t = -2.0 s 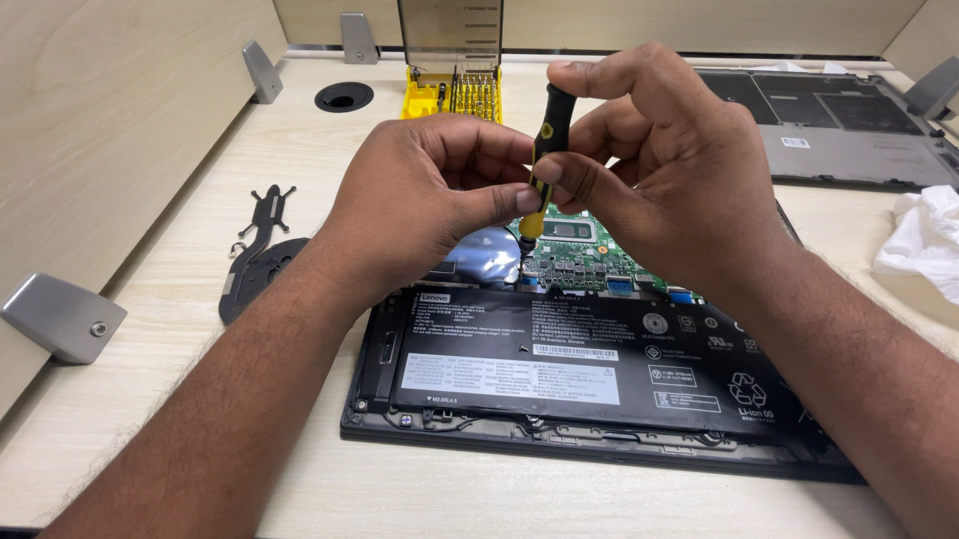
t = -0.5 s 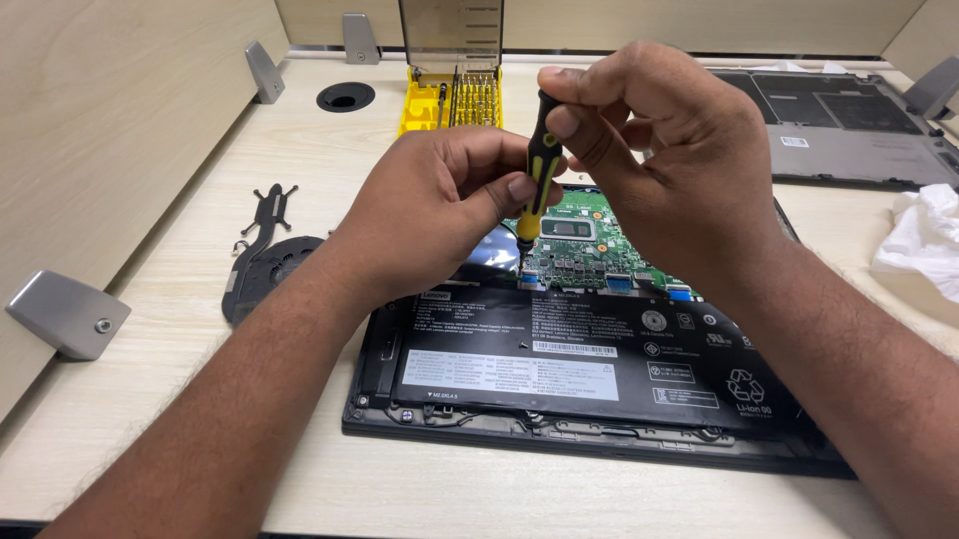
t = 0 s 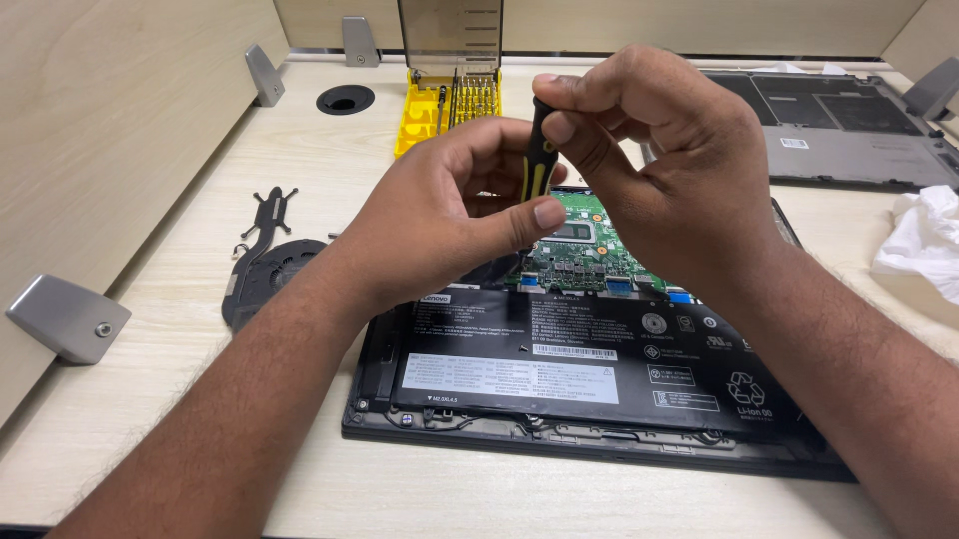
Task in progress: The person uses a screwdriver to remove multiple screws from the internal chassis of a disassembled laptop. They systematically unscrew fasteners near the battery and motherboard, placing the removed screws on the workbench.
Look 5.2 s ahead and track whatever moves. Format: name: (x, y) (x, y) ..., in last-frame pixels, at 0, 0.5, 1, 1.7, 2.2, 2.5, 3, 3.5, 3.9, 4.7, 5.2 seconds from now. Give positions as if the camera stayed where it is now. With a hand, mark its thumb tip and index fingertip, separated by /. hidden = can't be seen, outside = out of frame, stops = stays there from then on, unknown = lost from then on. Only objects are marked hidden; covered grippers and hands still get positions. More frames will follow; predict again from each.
black and yellow screwdriver: (536, 177) (535, 178) (533, 178) (535, 176) (533, 178) (537, 179) (535, 182) (538, 182) (537, 178) (635, 76) (675, 97)
left hand: (561, 208)/(552, 165) (558, 211)/(541, 182) (551, 210)/(526, 193) (557, 203)/(536, 176) (554, 205)/(527, 193) (543, 194)/(547, 189) (560, 213)/(524, 203) (546, 205)/(538, 194) (537, 178)/(535, 193) (477, 131)/(483, 161) (461, 120)/(468, 152)
right hand: (550, 126)/(559, 116) (552, 125)/(561, 118) (551, 129)/(564, 119) (552, 125)/(570, 126) (544, 128)/(559, 130) (547, 127)/(556, 121) (549, 129)/(568, 131) (554, 133)/(563, 130) (547, 156)/(563, 115) (652, 70)/outside (695, 77)/(750, 37)

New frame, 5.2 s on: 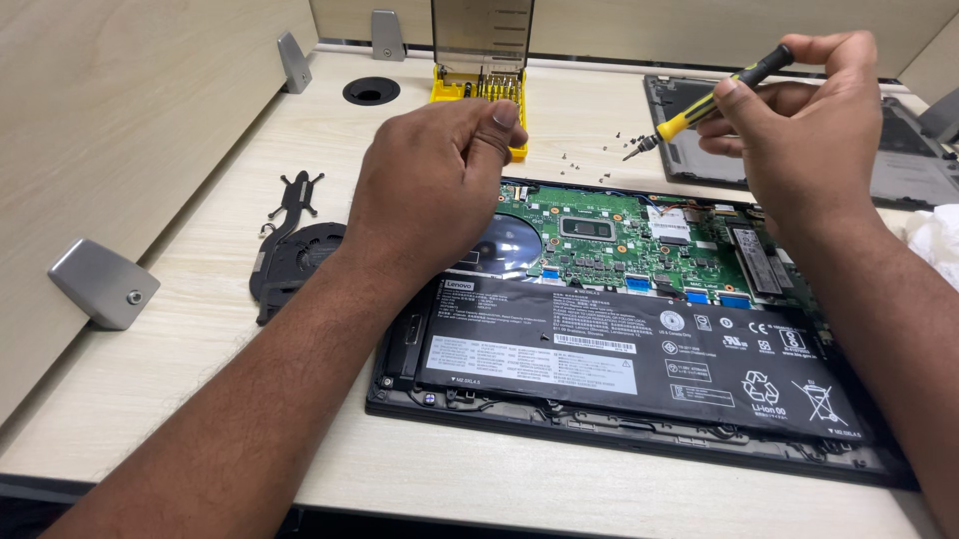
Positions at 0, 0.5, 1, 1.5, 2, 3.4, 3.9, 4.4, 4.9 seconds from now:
black and yellow screwdriver: (710, 103) (707, 106) (664, 121) (676, 127) (657, 117) (637, 116) (650, 110) (654, 110) (663, 117)
tiny dark screw: hidden hidden (583, 165) (589, 165) (578, 156) (545, 158) (561, 159) (567, 168) (581, 191)
left hand: (506, 110)/(505, 143) (493, 157)/(477, 145) (480, 159)/(463, 157) (457, 150)/(456, 157) (434, 131)/(458, 105) (547, 174)/(532, 161) (530, 161)/(522, 174) (534, 158)/(523, 162) (551, 150)/(536, 164)
right hand: (733, 84)/(791, 48) (737, 82)/(789, 53) (700, 101)/(746, 72) (713, 107)/(758, 82) (691, 97)/(733, 69) (691, 89)/(710, 76) (700, 83)/(722, 63) (706, 78)/(725, 56) (712, 80)/(729, 53)

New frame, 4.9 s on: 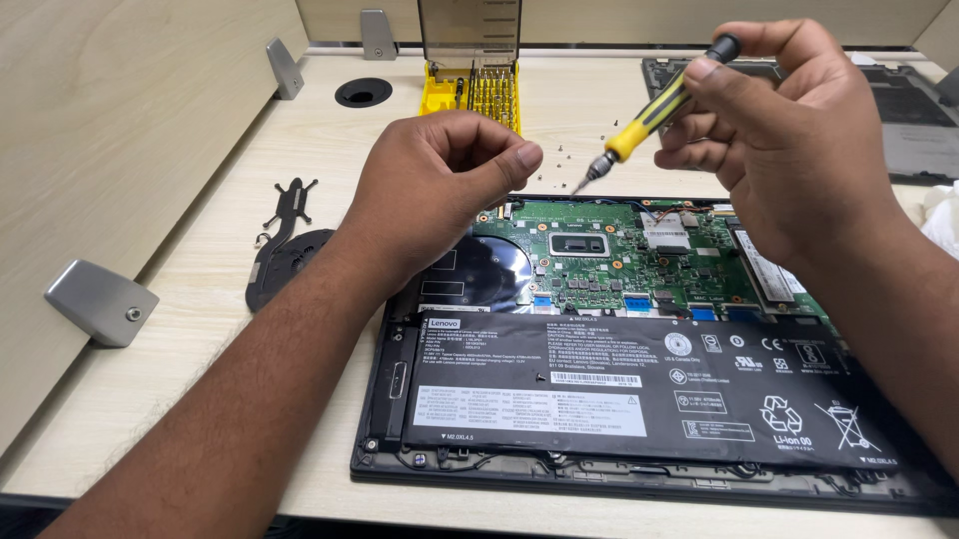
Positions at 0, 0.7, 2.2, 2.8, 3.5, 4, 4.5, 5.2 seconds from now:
black and yellow screwdriver: (656, 112) (662, 101) (665, 82) (671, 76) (663, 161) stops
tiny dark screw: (572, 195) (573, 211) (549, 156) (554, 157) (617, 265) stops
left hand: (536, 154)/(523, 169) (538, 195)/(537, 174) (546, 172)/(540, 116) (545, 174)/(533, 116) (556, 190)/(543, 187) stops
right hand: (707, 70)/(726, 38) (696, 67)/(726, 11) (745, 45)/(737, 41) (742, 41)/(731, 57) (677, 133)/(704, 63) (671, 138)/(701, 69) stops

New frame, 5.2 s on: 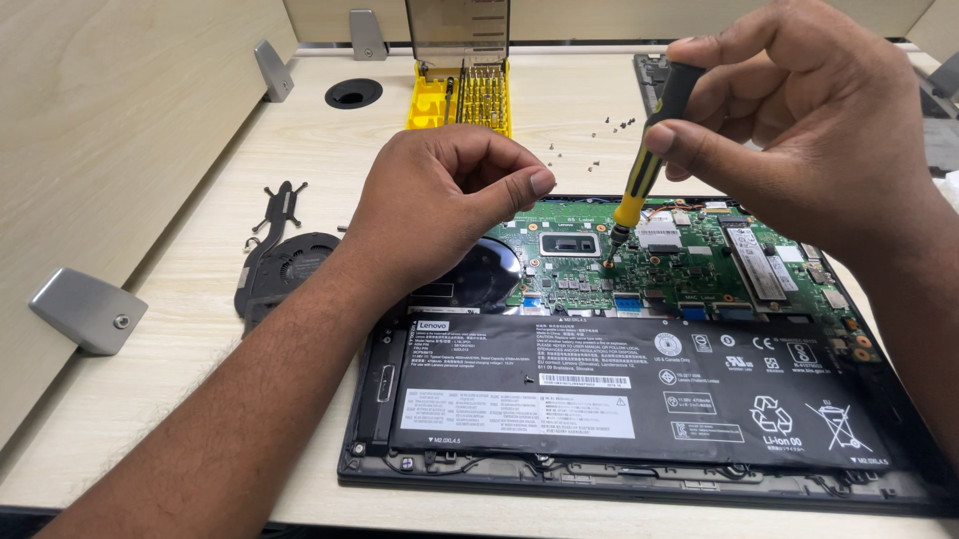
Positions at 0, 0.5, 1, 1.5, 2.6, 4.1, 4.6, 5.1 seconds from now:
black and yellow screwdriver: (647, 162) (643, 165) (631, 173) (645, 173) stops
left hand: (543, 183)/(530, 185) (623, 218)/(606, 194) (636, 227)/(628, 204) (647, 225)/(642, 190) (644, 210)/(654, 193) (631, 193)/(640, 176) (658, 182)/(643, 177) (656, 185)/(639, 167)
right hand: (659, 135)/(688, 65) (654, 140)/(685, 69) (638, 159)/(656, 89) (658, 127)/(682, 100) (672, 117)/(690, 106) (663, 116)/(685, 109) (682, 99)/(692, 98) (691, 112)/(696, 109)

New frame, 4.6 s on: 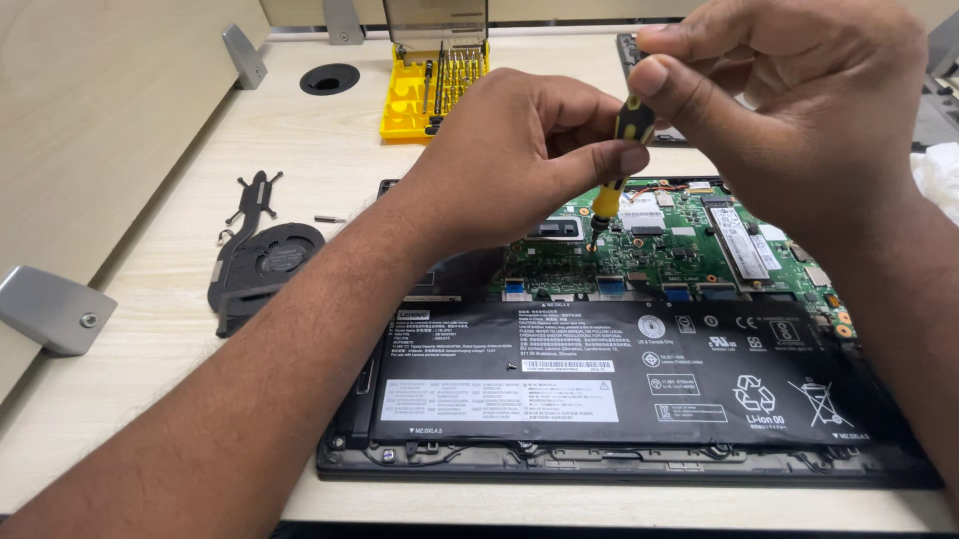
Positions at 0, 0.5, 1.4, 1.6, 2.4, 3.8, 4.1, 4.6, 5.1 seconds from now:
tiny dark screw: (590, 249) (593, 251) (593, 250) (592, 248) (595, 247) (599, 230) stops
left hand: (640, 165)/(625, 159) (639, 167)/(621, 149) (648, 164)/(628, 140) (639, 151)/(637, 130) (645, 149)/(633, 124) (655, 161)/(633, 116) (645, 154)/(626, 128) (644, 154)/(628, 138) (634, 149)/(638, 137)
right hand: (663, 77)/(674, 77) (673, 91)/(678, 88) (666, 98)/(680, 89) (661, 97)/(679, 88) (647, 84)/(673, 86) (649, 84)/(663, 89) (647, 87)/(658, 86) (654, 73)/(671, 84) (653, 75)/(670, 86)

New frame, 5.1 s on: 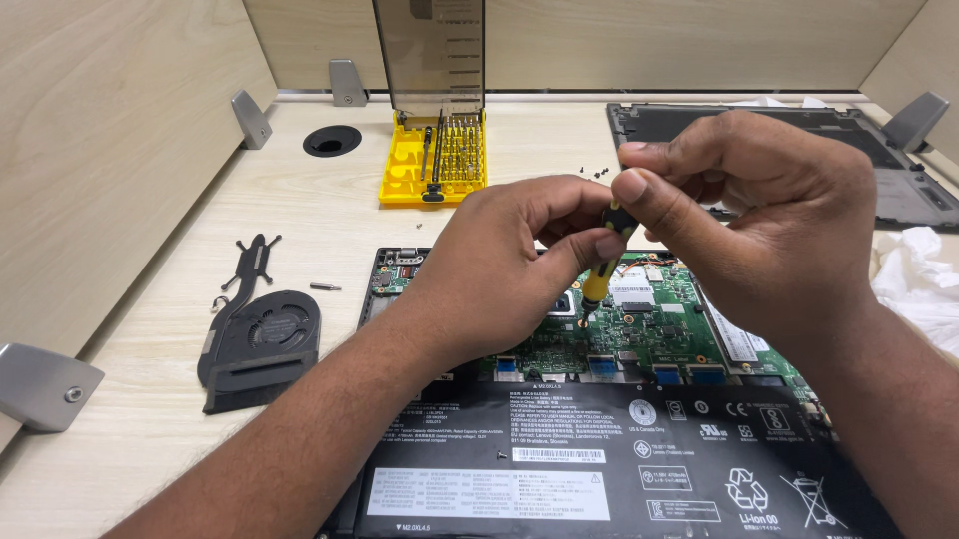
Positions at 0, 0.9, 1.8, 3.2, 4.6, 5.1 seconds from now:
black and yellow screwdriver: (610, 247) (609, 249) (612, 248) (623, 193) (643, 179) (646, 177)
left hand: (617, 246)/(622, 230) (641, 266)/(619, 217) (629, 261)/(612, 246) (478, 166)/(469, 189) (488, 170)/(476, 190) (490, 172)/(477, 195)
right hand: (632, 187)/(649, 193) (629, 189)/(648, 194) (632, 185)/(657, 197) (622, 219)/(650, 104) (648, 167)/(680, 153) (652, 165)/(681, 152)

